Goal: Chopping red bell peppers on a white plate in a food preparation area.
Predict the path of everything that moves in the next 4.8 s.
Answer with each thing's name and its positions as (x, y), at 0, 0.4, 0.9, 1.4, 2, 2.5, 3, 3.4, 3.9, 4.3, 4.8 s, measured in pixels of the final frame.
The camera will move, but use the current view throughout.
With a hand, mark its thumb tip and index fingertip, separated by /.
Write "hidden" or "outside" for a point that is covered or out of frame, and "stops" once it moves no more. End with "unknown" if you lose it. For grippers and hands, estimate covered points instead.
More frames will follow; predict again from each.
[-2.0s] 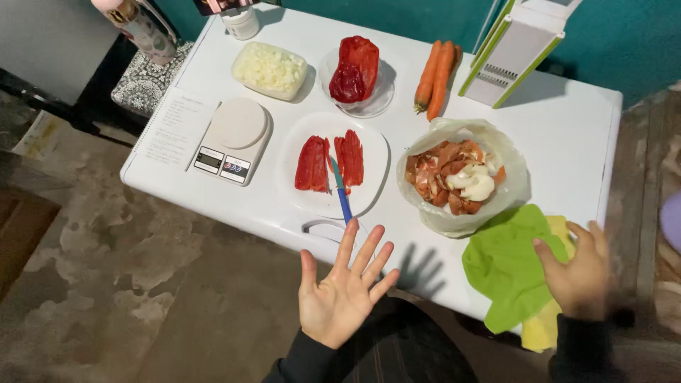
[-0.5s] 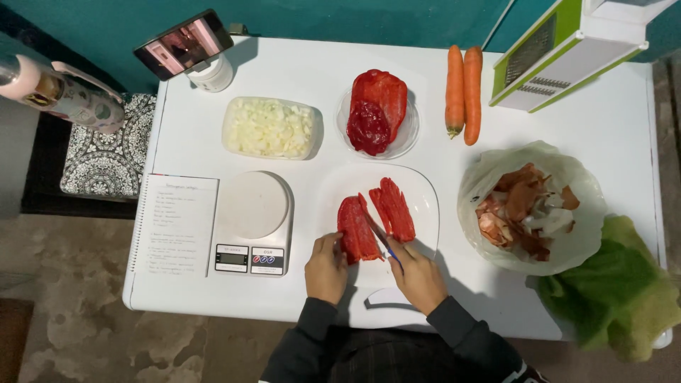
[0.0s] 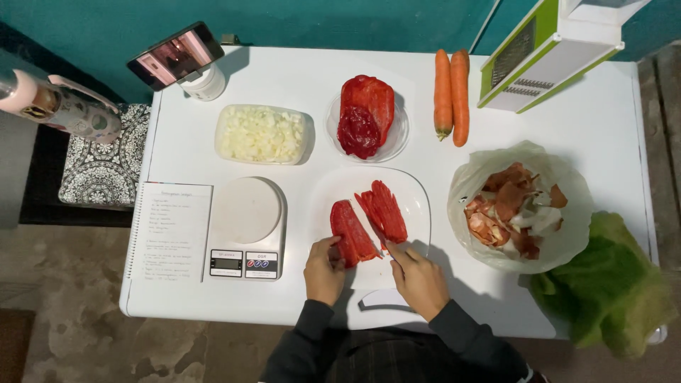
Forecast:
blue-handled knife: (383, 240) (405, 269) (405, 287) (396, 272) (390, 268) (386, 261) (354, 224) (351, 216) (353, 227) (360, 246) (371, 259)
left hand: (339, 262)/(338, 239) (345, 265)/(343, 242) (349, 260)/(350, 240) (361, 252)/(345, 210) (363, 255)/(344, 205) (361, 256)/(340, 203) (357, 254)/(339, 204) (354, 253)/(340, 205) (358, 256)/(337, 203) stops
right hand: (394, 262)/(389, 242) (412, 284)/(404, 262) (409, 301)/(398, 277) (404, 298)/(394, 275) (401, 297)/(392, 274) (391, 279)/(384, 254) (363, 245)/(354, 222) (362, 244)/(355, 220) (367, 256)/(359, 231) (374, 269)/(368, 245) (387, 286)/(379, 261)

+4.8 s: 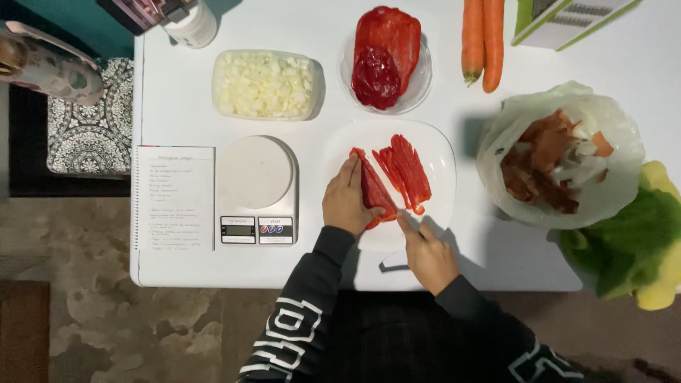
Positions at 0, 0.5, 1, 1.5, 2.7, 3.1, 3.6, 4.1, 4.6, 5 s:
blue-handled knife: (399, 216) (405, 222) (384, 182) (378, 169) (374, 182) (384, 202) (388, 208) (402, 234) (408, 240) (409, 217)
right hand: (411, 242)/(403, 217) (417, 248)/(409, 224) (398, 206)/(388, 184) (391, 192)/(381, 170) (384, 205)/(375, 180) (395, 223)/(386, 199) (398, 237)/(392, 210) (416, 263)/(406, 235) (420, 270)/(411, 242) (420, 240)/(412, 215)

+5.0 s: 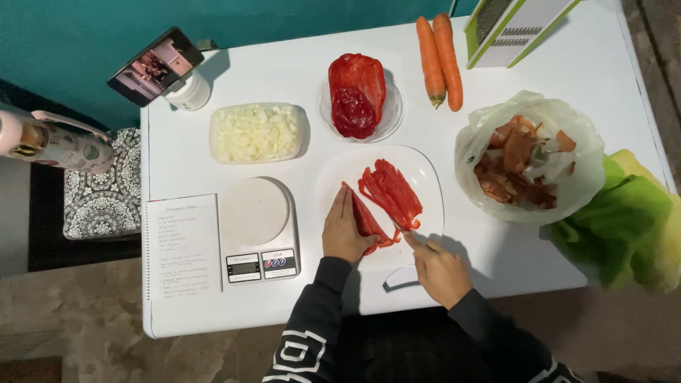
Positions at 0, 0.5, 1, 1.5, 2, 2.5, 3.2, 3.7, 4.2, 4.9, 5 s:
blue-handled knife: (405, 234) (416, 243) (371, 207) (361, 200) (370, 215) (391, 245) (402, 260) (413, 246) (367, 208) (372, 219) (376, 228)
left hand: (378, 243)/(346, 189) (377, 241)/(345, 188) (367, 236)/(347, 188) (362, 233)/(349, 190) (363, 233)/(348, 190) (367, 236)/(348, 190) (367, 233)/(346, 189) (369, 231)/(345, 192) (367, 239)/(352, 199) stops
right hand: (419, 255)/(408, 231) (434, 271)/(422, 247) (381, 233)/(372, 207) (367, 226)/(363, 199) (382, 241)/(372, 212) (403, 272)/(392, 244) (418, 294)/(405, 265) (430, 272)/(417, 249) (375, 231)/(369, 206) (385, 247)/(374, 219) (388, 254)/(378, 229)

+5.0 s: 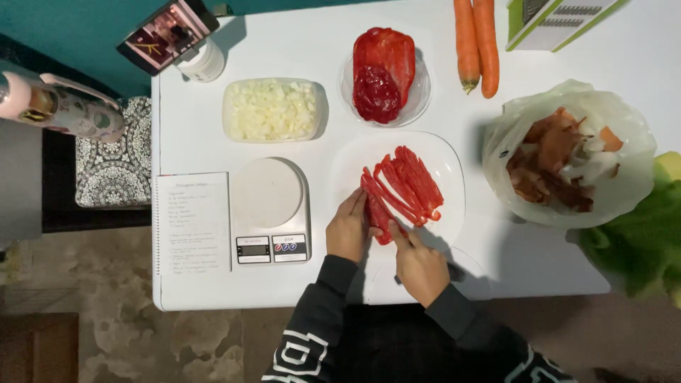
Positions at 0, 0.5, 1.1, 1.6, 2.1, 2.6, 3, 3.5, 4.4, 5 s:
blue-handled knife: (392, 221) (399, 230) (423, 255) (376, 208) (376, 208) (415, 259) (387, 214) (375, 209) (397, 228) (382, 224)
left hand: (380, 234)/(363, 190) (380, 234)/(363, 190) (380, 234)/(361, 190) (380, 235)/(362, 191) (379, 233)/(362, 192) (378, 237)/(360, 193) (379, 232)/(364, 195) (378, 234)/(365, 196) (383, 234)/(365, 200) (375, 234)/(366, 204)
right hand: (402, 250)/(393, 222) (412, 261)/(400, 232) (443, 288)/(428, 263) (387, 232)/(379, 207) (390, 240)/(381, 214) (432, 294)/(418, 262) (396, 242)/(388, 215) (380, 233)/(378, 208) (407, 252)/(399, 226) (397, 250)/(385, 222)

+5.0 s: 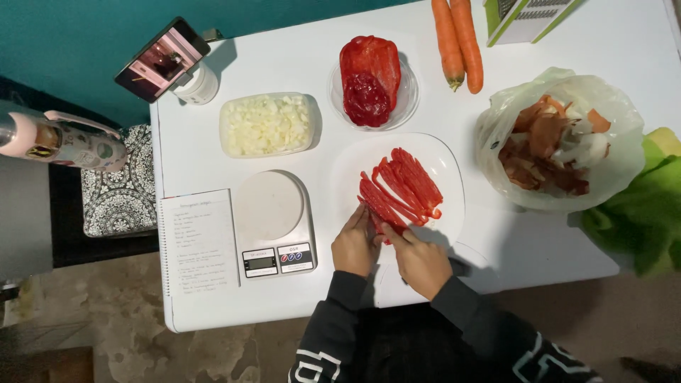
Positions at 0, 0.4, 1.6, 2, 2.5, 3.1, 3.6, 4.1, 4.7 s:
blue-handled knife: (384, 226) (409, 249) (387, 232) (389, 234) (398, 245) (400, 245) (394, 242) (411, 252) (437, 259)
left hand: (379, 237)/(367, 208) (383, 239)/(364, 208) (383, 238)/(381, 232) (384, 238)/(381, 231) (382, 239)/(378, 228) (383, 241)/(380, 228) (384, 237)/(381, 229) (384, 235)/(381, 228) (359, 246)/(357, 221)
right hand: (401, 250)/(387, 223) (430, 278)/(413, 250) (405, 254)/(389, 229) (407, 259)/(392, 232) (416, 270)/(400, 243) (417, 268)/(403, 243) (414, 265)/(396, 240) (434, 281)/(412, 248) (457, 273)/(453, 260)

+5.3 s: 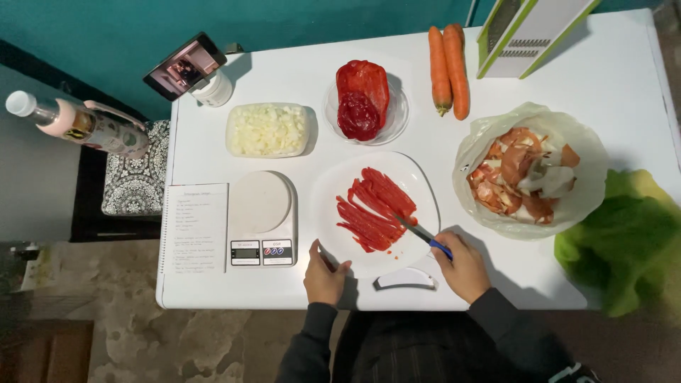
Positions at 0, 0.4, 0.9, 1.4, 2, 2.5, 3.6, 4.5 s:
blue-handled knife: (422, 235) (428, 245) (404, 223) (399, 207) (383, 209) (387, 223) (422, 227) (418, 214)
white plate: (373, 214) (382, 214) (379, 219) (375, 221) (370, 223) (365, 228) (374, 224) (374, 224)
bunch of red bell pepper strips: (376, 209) (380, 210) (375, 206) (372, 201) (362, 199) (360, 207) (367, 205) (362, 205)
left hand: (349, 264)/(315, 241) (374, 279)/(349, 270) (366, 278)/(356, 285) (366, 283)/(356, 290) (337, 263)/(327, 271) (332, 277)/(316, 289) (392, 222)/(389, 183) (398, 212)/(389, 183)
right hand: (436, 248)/(439, 240) (443, 252)/(440, 244) (417, 227)/(413, 221) (414, 212)/(414, 204) (398, 215)/(398, 206) (405, 229)/(404, 222) (426, 244)/(428, 230) (423, 237)/(417, 217)

